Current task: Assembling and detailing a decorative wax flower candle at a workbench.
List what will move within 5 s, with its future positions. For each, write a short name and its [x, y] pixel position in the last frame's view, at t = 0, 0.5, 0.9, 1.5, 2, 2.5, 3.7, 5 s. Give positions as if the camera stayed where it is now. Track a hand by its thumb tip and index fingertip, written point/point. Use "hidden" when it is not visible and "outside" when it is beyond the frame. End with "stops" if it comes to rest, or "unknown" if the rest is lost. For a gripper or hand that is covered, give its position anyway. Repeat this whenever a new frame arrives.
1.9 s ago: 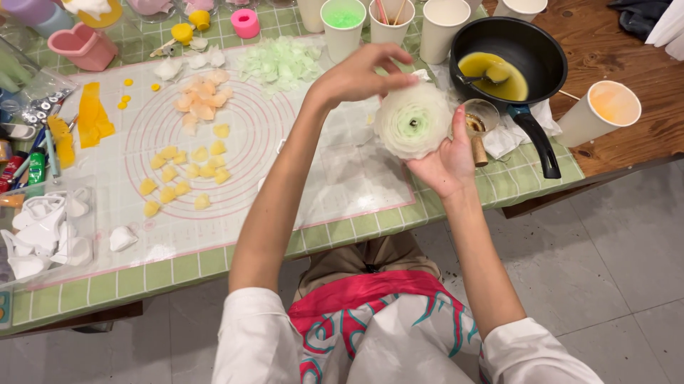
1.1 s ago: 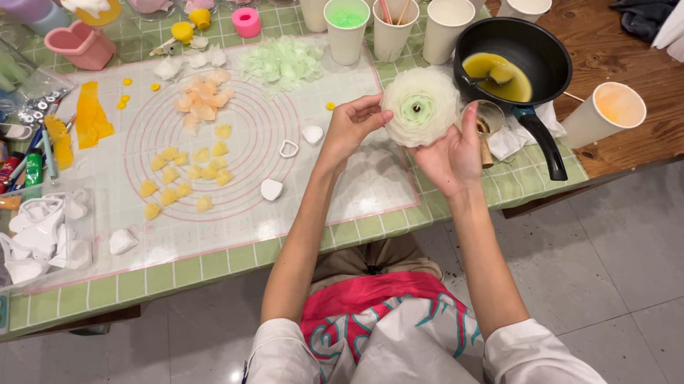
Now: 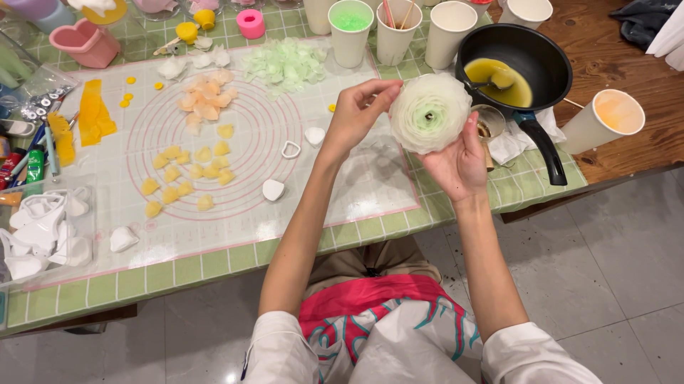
white and green wax flower candle: [430, 113] [430, 118] [429, 117] [424, 119] [451, 100] [462, 98] [465, 97] [460, 102]
left hand: [395, 92]/[402, 84] [406, 88]/[416, 84] [407, 83]/[416, 80] [401, 72]/[409, 72] [381, 85]/[382, 97] [395, 116]/[395, 90] [429, 104]/[428, 96] [432, 77]/[437, 69]
right hand: [478, 112]/[437, 91] [477, 115]/[437, 94] [475, 113]/[436, 92] [481, 110]/[426, 96] [524, 109]/[457, 80] [528, 108]/[469, 77] [533, 106]/[477, 74] [542, 110]/[468, 79]

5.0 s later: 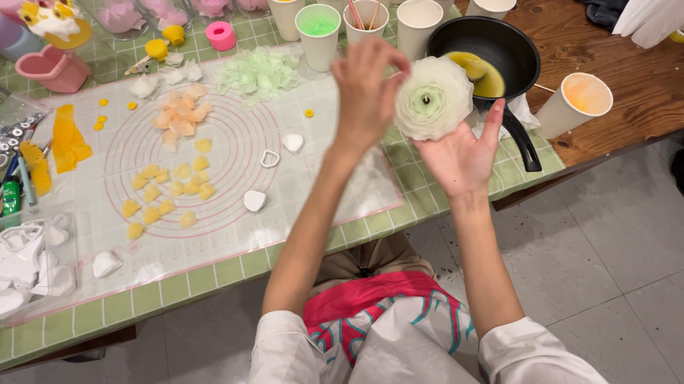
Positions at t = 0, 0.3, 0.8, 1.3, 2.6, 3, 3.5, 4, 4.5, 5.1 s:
white and green wax flower candle: [432, 98] [426, 127] [385, 153] [388, 137] [429, 113] [392, 136] [393, 130] [390, 97] [408, 99] [407, 110]
left hand: [401, 75]/[404, 67] [365, 98]/[375, 87] [453, 126]/[432, 113] [429, 80]/[427, 80] [337, 85]/[339, 78] [380, 140]/[387, 90] [375, 129]/[376, 100] [373, 109]/[361, 92] [400, 117]/[373, 98] [371, 93]/[373, 71]
right hand: [510, 100]/[437, 74] [499, 111]/[427, 98] [454, 118]/[382, 125] [468, 109]/[386, 111] [491, 112]/[433, 94] [453, 93]/[387, 115] [448, 80]/[389, 113] [456, 99]/[397, 94] [470, 104]/[408, 85] [472, 104]/[407, 88]

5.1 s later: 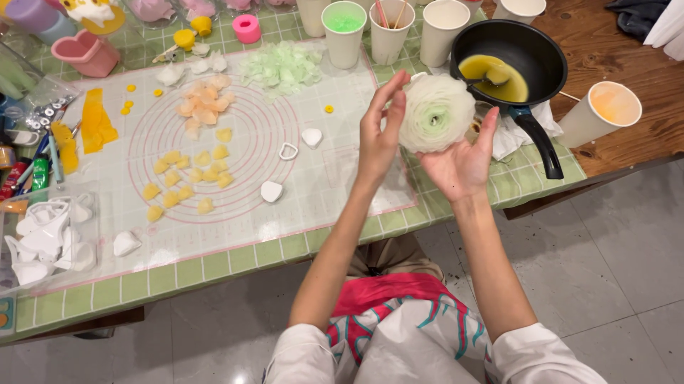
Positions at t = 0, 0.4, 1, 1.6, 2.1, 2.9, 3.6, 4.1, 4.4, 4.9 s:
white and green wax flower candle: [435, 113] [430, 118] [418, 135] [414, 140] [413, 136] [431, 144] [439, 163] [443, 172] [445, 177] [452, 174]
translucent white wax petal: [365, 139] [365, 139] [368, 118] [406, 106] [407, 104] [437, 95] [461, 93] [488, 109] [486, 109] [482, 108]
left hand: [401, 95]/[403, 73] [366, 93]/[368, 85] [361, 113]/[361, 109] [401, 102]/[406, 103] [404, 101]/[406, 105] [426, 87]/[426, 91] [447, 85]/[446, 83] [476, 105]/[476, 100] [464, 113]/[470, 114] [471, 111]/[472, 110]
right hand: [503, 110]/[435, 91] [493, 112]/[428, 99] [474, 127]/[416, 116] [472, 129]/[413, 118] [445, 135]/[418, 120] [460, 134]/[424, 121] [468, 155]/[438, 140] [476, 167]/[447, 152] [477, 170]/[448, 154] [483, 169]/[453, 151]

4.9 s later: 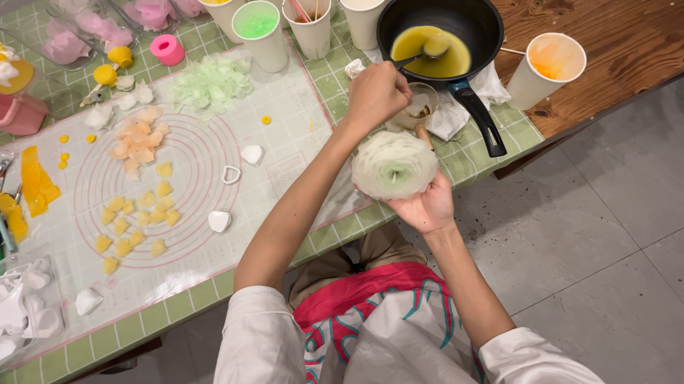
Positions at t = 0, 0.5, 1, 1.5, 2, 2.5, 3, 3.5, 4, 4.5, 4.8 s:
white and green wax flower candle: [394, 165] [391, 156] [382, 134] stops
translucent white wax petal: [409, 93] [405, 93] [379, 90] [374, 96] [375, 97] [374, 96] [381, 99] stops
left hand: [405, 94]/[407, 93] [396, 90]/[399, 86] [365, 86]/[363, 83] [360, 91]/[362, 83] [361, 92]/[364, 85] [358, 89]/[363, 84] [376, 89]/[376, 85] stops
right hand: [425, 156]/[392, 142] [425, 137]/[388, 127] [410, 114]/[373, 103] stops

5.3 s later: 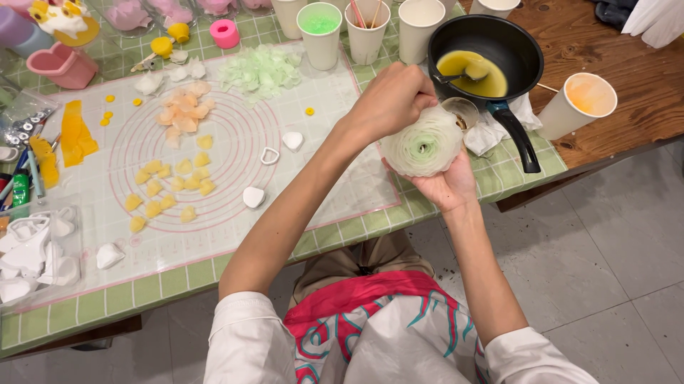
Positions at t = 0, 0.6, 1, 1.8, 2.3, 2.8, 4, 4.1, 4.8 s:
left hand: [431, 100]/[436, 97] [418, 102]/[423, 91] [416, 101]/[422, 93] [430, 98]/[439, 99] [432, 90]/[438, 90] [431, 98]/[430, 97] [417, 95]/[412, 105] [413, 101]/[412, 107] [412, 103]/[412, 104]

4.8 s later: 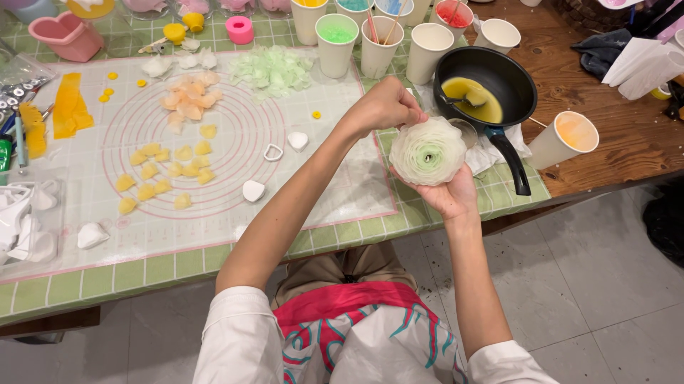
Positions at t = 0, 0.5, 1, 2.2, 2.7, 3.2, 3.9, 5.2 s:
white and green wax flower candle: [427, 151] [423, 118] [411, 113] [400, 147] [399, 151] stops
left hand: [421, 118]/[421, 120] [385, 98]/[390, 89] [401, 120]/[390, 85] [425, 111]/[431, 107] [427, 127]/[431, 125] [428, 124]/[428, 122] [430, 108]/[432, 110] [428, 111]/[435, 109]
right hand: [450, 140]/[422, 127] [448, 120]/[422, 98] [432, 120]/[409, 100] [426, 131]/[391, 118] [427, 130]/[386, 124] [429, 131]/[389, 125] [428, 132]/[395, 121] [426, 133]/[395, 122]

